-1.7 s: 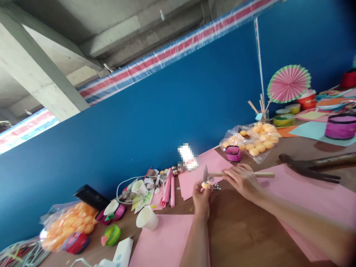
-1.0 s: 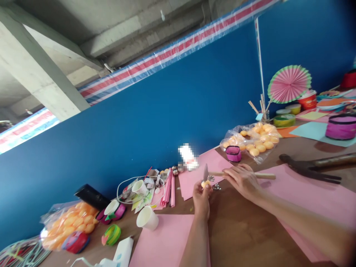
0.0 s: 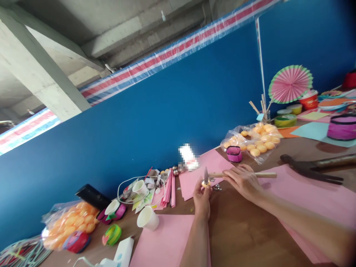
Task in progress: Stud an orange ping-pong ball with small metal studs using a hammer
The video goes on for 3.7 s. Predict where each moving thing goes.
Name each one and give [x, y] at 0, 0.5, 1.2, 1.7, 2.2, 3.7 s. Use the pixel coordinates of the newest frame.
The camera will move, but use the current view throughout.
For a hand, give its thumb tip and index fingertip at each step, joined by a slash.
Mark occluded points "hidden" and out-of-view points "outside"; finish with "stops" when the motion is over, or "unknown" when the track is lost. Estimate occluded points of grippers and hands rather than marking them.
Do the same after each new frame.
small hammer with light wooden handle: [239, 175] [241, 174] [241, 173] [241, 174] [240, 175] [257, 169]
right hand: [227, 175]/[225, 174] [227, 175]/[225, 173] [228, 173]/[226, 171] [228, 174]/[226, 172] [228, 174]/[225, 173] [240, 166]/[238, 165]

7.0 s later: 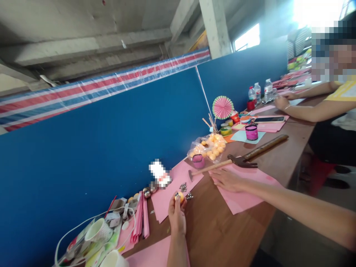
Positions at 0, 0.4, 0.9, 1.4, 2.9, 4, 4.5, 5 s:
left hand: [179, 197]/[177, 192] [178, 196]/[177, 192] [179, 196]/[177, 192] [179, 197]/[177, 192] [183, 197]/[176, 190] [186, 196]/[180, 189] stops
right hand: [216, 182]/[209, 175] [215, 182]/[208, 175] [214, 181]/[209, 176] [215, 185]/[210, 178] [188, 186]/[188, 188] [186, 193]/[188, 195] stops

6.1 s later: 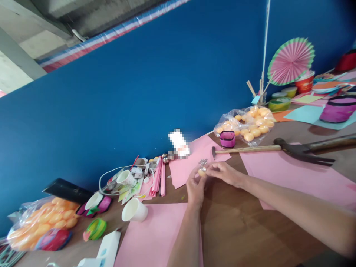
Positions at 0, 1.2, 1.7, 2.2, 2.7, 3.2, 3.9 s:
orange ping-pong ball with metal studs: [202, 171] [203, 173] [202, 172] [203, 173] [203, 172] [193, 170] [190, 171]
small hammer with light wooden handle: [245, 150] [245, 150] [245, 150] [245, 150] [245, 150] [246, 150] [239, 157]
left hand: [206, 174]/[199, 165] [207, 175]/[200, 164] [203, 173]/[202, 165] [202, 173]/[202, 167] [203, 173]/[203, 166] [189, 171]/[189, 167] [186, 171]/[188, 168]
right hand: [207, 172]/[208, 176] [207, 172]/[209, 171] [206, 172]/[207, 171] [206, 175]/[205, 169] [207, 175]/[204, 169] [231, 154]/[223, 151] [221, 155]/[213, 152]

